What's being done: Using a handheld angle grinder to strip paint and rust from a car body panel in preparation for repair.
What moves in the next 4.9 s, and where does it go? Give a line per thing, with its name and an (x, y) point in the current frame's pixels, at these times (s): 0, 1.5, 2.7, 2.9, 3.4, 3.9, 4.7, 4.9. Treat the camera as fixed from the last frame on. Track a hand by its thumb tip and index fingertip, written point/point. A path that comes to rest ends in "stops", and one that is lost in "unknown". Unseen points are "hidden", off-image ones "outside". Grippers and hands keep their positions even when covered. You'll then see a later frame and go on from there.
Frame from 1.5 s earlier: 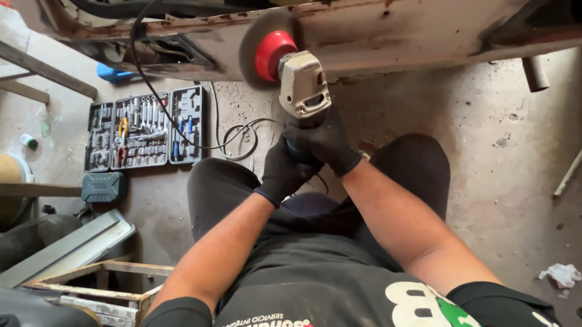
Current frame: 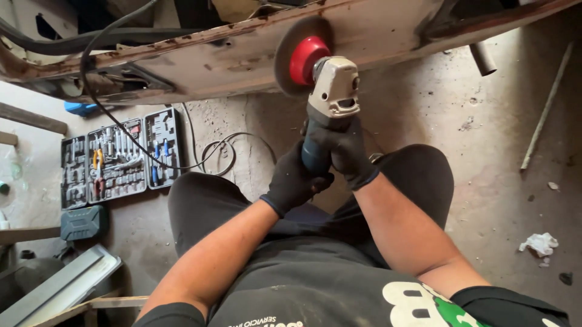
angle grinder with red-backed disc: (332, 95) (333, 83) (328, 93) (331, 95) (334, 95) (331, 94) (321, 106) (340, 90)
left hand: (331, 183)/(314, 150) (330, 169)/(311, 139) (328, 174)/(306, 150) (326, 176)/(308, 150) (327, 178)/(309, 149) (328, 176)/(310, 148) (324, 191)/(306, 158) (333, 184)/(317, 144)
right hand: (305, 138)/(315, 112) (318, 129)/(318, 79) (315, 130)/(325, 86) (305, 134)/(317, 98) (306, 135)/(319, 108) (316, 137)/(323, 89) (302, 155)/(317, 126) (314, 134)/(326, 109)

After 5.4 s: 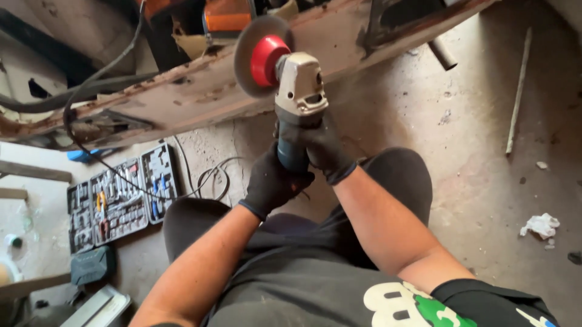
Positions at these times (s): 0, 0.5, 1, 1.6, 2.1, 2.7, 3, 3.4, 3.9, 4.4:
angle grinder with red-backed disc: (299, 92) (297, 97) (300, 104) (303, 102) (301, 102) (330, 76) (326, 76) (327, 64) (309, 81) (360, 71)
left hand: (310, 175)/(288, 148) (307, 179)/(287, 151) (305, 183)/(287, 159) (305, 176)/(290, 158) (306, 181)/(291, 162) (312, 167)/(298, 138) (309, 172)/(296, 138) (314, 167)/(295, 124) (302, 181)/(293, 145) (341, 164)/(328, 127)
right hand: (277, 142)/(287, 107) (274, 145)/(283, 112) (277, 146)/(287, 118) (280, 144)/(289, 117) (280, 144)/(287, 119) (301, 112)/(302, 99) (298, 115)/(292, 103) (314, 101)/(300, 86) (294, 126)/(299, 94) (369, 95)/(374, 68)

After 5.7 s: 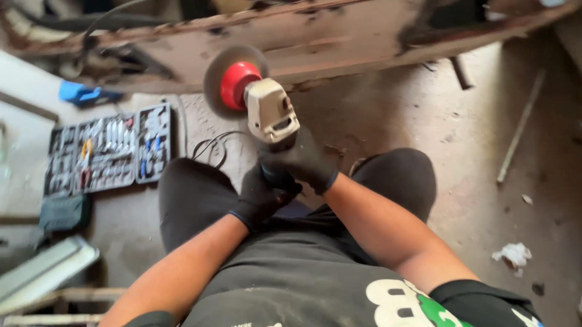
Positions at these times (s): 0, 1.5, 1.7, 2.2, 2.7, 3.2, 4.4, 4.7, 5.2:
angle grinder with red-backed disc: (270, 118) (266, 78) (288, 69) (270, 68) (311, 62) (269, 69) (269, 122) (276, 121) (301, 115)
left hand: (297, 193)/(273, 168) (266, 144)/(261, 128) (286, 153)/(269, 118) (277, 143)/(254, 101) (299, 141)/(286, 101) (261, 121)/(258, 99) (295, 195)/(274, 162) (305, 190)/(284, 170) (315, 186)/(302, 161)
right hand: (261, 163)/(267, 134) (240, 112)/(250, 95) (264, 116)/(274, 89) (251, 106)/(259, 83) (276, 99)/(283, 82) (256, 87)/(264, 77) (248, 160)/(259, 150) (259, 152)/(270, 140) (287, 148)/(285, 134)

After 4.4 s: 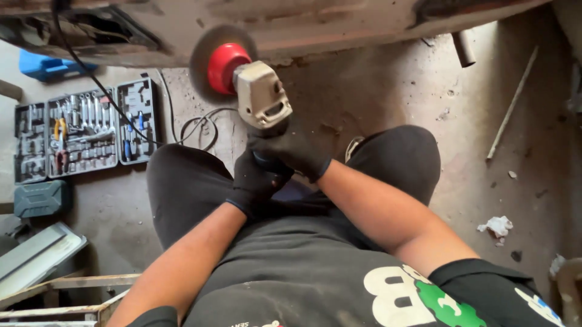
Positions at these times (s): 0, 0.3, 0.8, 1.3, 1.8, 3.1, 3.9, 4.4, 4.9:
angle grinder with red-backed disc: (261, 104) (268, 102) (294, 95) (333, 83) (374, 71) stops
left hand: (290, 180)/(265, 146) (300, 174)/(277, 154) (310, 170)/(295, 144) (323, 160)/(310, 131) (341, 145)/(332, 120) (340, 145)/(332, 117) (343, 143)/(329, 117) (338, 144)/(329, 115) (337, 142)/(329, 115)
right hand: (242, 146)/(254, 134) (252, 135)/(262, 122) (282, 131)/(279, 116) (314, 113)/(314, 102) (354, 97)/(352, 85) (355, 94)/(356, 84) (354, 92)/(353, 84) stops

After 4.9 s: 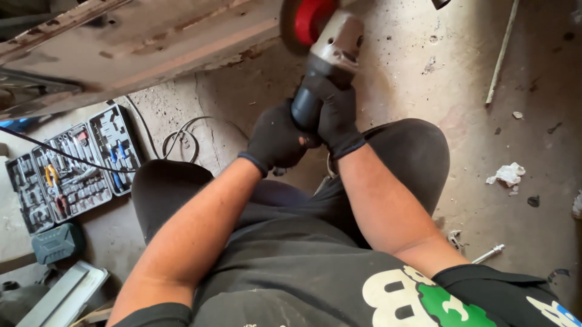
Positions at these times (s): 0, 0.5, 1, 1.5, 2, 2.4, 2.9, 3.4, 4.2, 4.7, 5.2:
angle grinder with red-backed disc: (334, 52) (332, 50) (340, 52) (340, 51) (334, 52) (308, 65) (279, 91) (308, 70) (314, 66) stops
left hand: (313, 140)/(300, 110) (311, 140)/(299, 111) (320, 140)/(302, 112) (316, 139)/(301, 111) (311, 140)/(301, 115) (305, 155)/(290, 127) (293, 169)/(277, 150) (294, 157)/(284, 129) (299, 153)/(290, 127) stops
right hand: (314, 84)/(312, 75) (311, 86)/(310, 74) (320, 83)/(319, 73) (320, 84)/(322, 73) (313, 85)/(313, 75) (293, 101)/(292, 94) (268, 126)/(268, 120) (284, 93)/(298, 85) (296, 98)/(298, 88) (290, 85)/(298, 89) (289, 91)/(302, 82)

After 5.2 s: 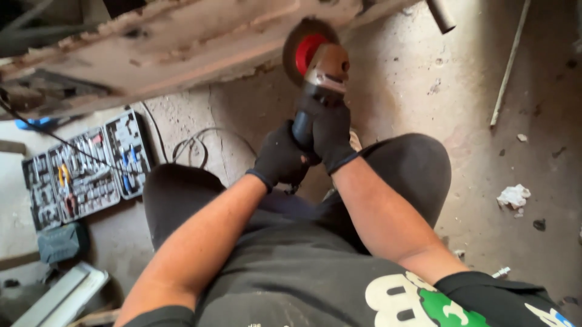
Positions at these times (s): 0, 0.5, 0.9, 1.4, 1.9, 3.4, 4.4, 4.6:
angle grinder with red-backed disc: (325, 75) (323, 75) (319, 79) (309, 81) (309, 76) (315, 76) stops
left hand: (307, 156)/(298, 130) (307, 157)/(299, 131) (306, 164)/(296, 136) (297, 168)/(292, 139) (295, 162)/(290, 135) stops
right hand: (300, 98)/(312, 91) (299, 95)/(309, 102) (295, 103)/(307, 111) (290, 117)/(293, 107) (291, 112)/(294, 101) (295, 109)/(299, 97) stops

